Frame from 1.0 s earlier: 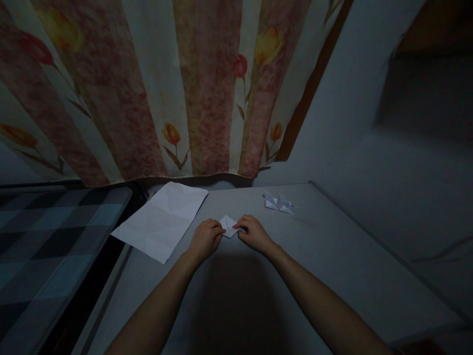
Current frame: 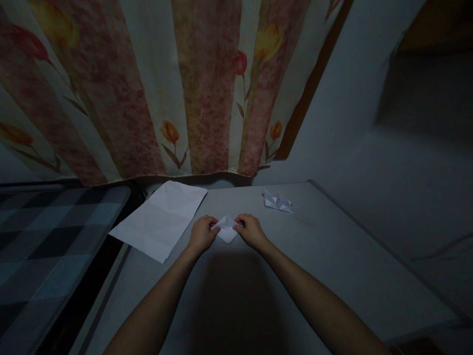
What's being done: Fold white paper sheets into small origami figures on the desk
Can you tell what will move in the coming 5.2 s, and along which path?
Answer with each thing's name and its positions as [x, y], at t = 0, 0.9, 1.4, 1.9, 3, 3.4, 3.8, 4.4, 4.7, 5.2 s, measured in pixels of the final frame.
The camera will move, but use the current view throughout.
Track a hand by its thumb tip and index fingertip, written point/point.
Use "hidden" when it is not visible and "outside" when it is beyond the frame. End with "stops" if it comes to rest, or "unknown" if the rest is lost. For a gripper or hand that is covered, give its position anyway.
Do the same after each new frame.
left hand: [218, 228]/[219, 225] [214, 231]/[220, 235] [233, 242]/[218, 240] [227, 239]/[224, 236] [223, 235]/[229, 231] [225, 235]/[234, 232] [225, 229]/[225, 228] [234, 234]/[223, 223] [234, 237]/[222, 224] [234, 238]/[225, 225]
right hand: [235, 227]/[234, 225] [235, 233]/[234, 235] [236, 239]/[235, 239] [237, 238]/[234, 235] [232, 226]/[231, 225] [232, 228]/[236, 228] [230, 232]/[232, 228] [229, 229]/[230, 225] stops

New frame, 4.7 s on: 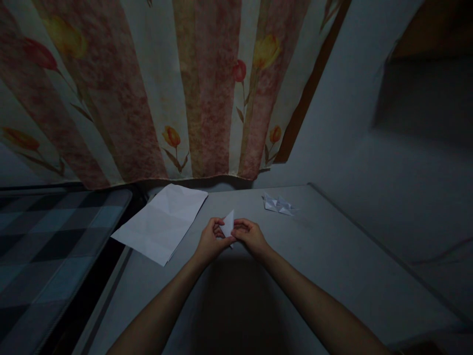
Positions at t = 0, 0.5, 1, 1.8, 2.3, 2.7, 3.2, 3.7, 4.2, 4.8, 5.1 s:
small white origami boat: [228, 226] [230, 227] [228, 232] [228, 236] [228, 237] [228, 236] [228, 235] [227, 233] [226, 239] stops
left hand: [235, 240]/[223, 226] [235, 241]/[225, 228] [223, 231]/[227, 223] [226, 246]/[229, 237] [226, 245]/[229, 238] [227, 240]/[226, 240] [225, 237]/[223, 239] [224, 237]/[223, 237] [221, 240]/[220, 240] stops
right hand: [231, 233]/[232, 225] [231, 235]/[232, 226] [236, 233]/[229, 223] [239, 244]/[229, 237] [232, 245]/[229, 239] [230, 239]/[231, 240] [230, 238]/[231, 238] [233, 235]/[231, 235] [231, 240]/[232, 241] stops

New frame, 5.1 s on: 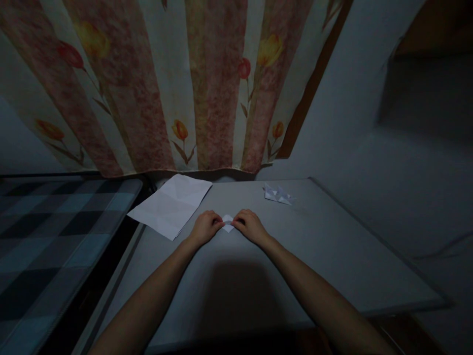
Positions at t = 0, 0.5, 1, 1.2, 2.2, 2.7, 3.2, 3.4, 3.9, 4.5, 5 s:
left hand: [224, 223]/[222, 224] [223, 220]/[221, 223] [223, 218]/[220, 222] [223, 218]/[220, 220] [227, 217]/[226, 212] [228, 217]/[229, 217] [225, 220]/[230, 223] [225, 220]/[227, 212] [226, 220]/[222, 217] [226, 220]/[227, 223] [228, 230]/[228, 224]
right hand: [231, 223]/[233, 223] [231, 219]/[233, 223] [231, 218]/[236, 222] [231, 218]/[235, 222] [228, 219]/[231, 212] [231, 217]/[230, 217] [233, 219]/[230, 216] [232, 221]/[229, 212] [233, 220]/[232, 217] [233, 219]/[233, 222] [235, 231]/[232, 223]

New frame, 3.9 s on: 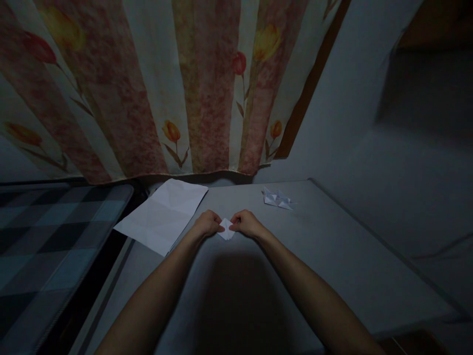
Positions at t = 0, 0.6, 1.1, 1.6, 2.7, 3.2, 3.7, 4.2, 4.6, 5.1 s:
small white origami boat: [226, 229] [227, 233] [229, 235] [228, 235] [229, 219] [232, 224] [305, 192] [300, 201] stops
left hand: [223, 230]/[219, 226] [223, 230]/[224, 232] [225, 242]/[225, 235] [224, 230]/[223, 232] [209, 216]/[209, 219] [216, 222]/[216, 220] [214, 219]/[214, 220] [213, 219]/[214, 219] [197, 219]/[186, 208] [188, 217]/[180, 224]
right hand: [230, 228]/[230, 226] [231, 229]/[231, 232] [233, 243]/[230, 233] [232, 231]/[231, 231] [248, 220]/[250, 222] [249, 222]/[249, 225] [318, 200]/[320, 201] [311, 207]/[314, 205] [316, 200]/[319, 197] [278, 206]/[276, 205]

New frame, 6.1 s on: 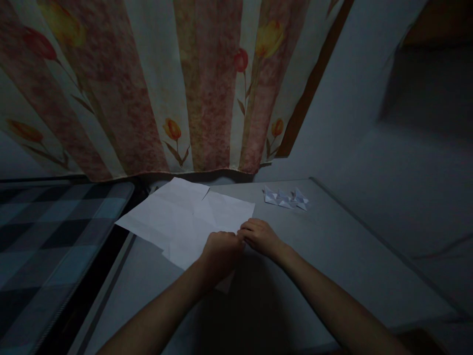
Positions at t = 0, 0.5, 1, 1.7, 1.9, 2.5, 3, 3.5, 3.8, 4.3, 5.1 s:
creased white paper sheet: [208, 233] [229, 243] [228, 229] [232, 218] [233, 218] [230, 219] [238, 220] [228, 215] [231, 211] [223, 199] [227, 230]
left hand: [236, 241]/[235, 243] [195, 247]/[217, 235] [205, 243]/[212, 233] [208, 227]/[207, 207] [220, 220]/[219, 203] [230, 231]/[222, 208] [231, 240]/[230, 215] [228, 239]/[231, 237] [214, 223]/[216, 224] [206, 196]/[202, 191] [205, 244]/[218, 237]
right hand: [243, 234]/[239, 236] [253, 233]/[245, 231] [254, 233]/[251, 235] [254, 229]/[263, 229] [244, 223]/[248, 205] [236, 239]/[236, 209] [253, 242]/[252, 214] [245, 260]/[248, 231] [250, 242]/[244, 205] [238, 198]/[239, 195] [251, 239]/[236, 229]

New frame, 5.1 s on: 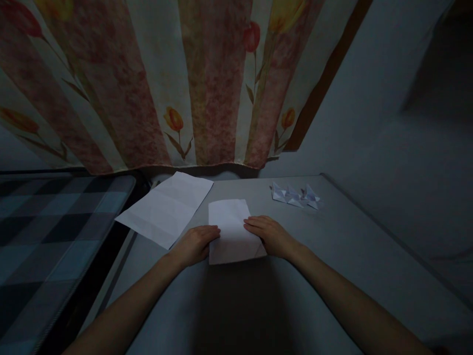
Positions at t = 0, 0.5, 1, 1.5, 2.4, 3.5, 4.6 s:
creased white paper sheet: [233, 231] [232, 217] [232, 219] [236, 215] [233, 225] [233, 216] [230, 215]
left hand: [209, 244]/[223, 237] [216, 226]/[215, 214] [218, 228]/[221, 211] [217, 232]/[221, 226] [225, 269]/[233, 229] [214, 226]/[215, 206] [216, 230]/[212, 208]
right hand: [258, 240]/[242, 228] [247, 224]/[250, 225] [248, 223]/[244, 205] [243, 227]/[262, 189] [235, 246]/[230, 217] [248, 219]/[249, 202] [243, 225]/[246, 200]

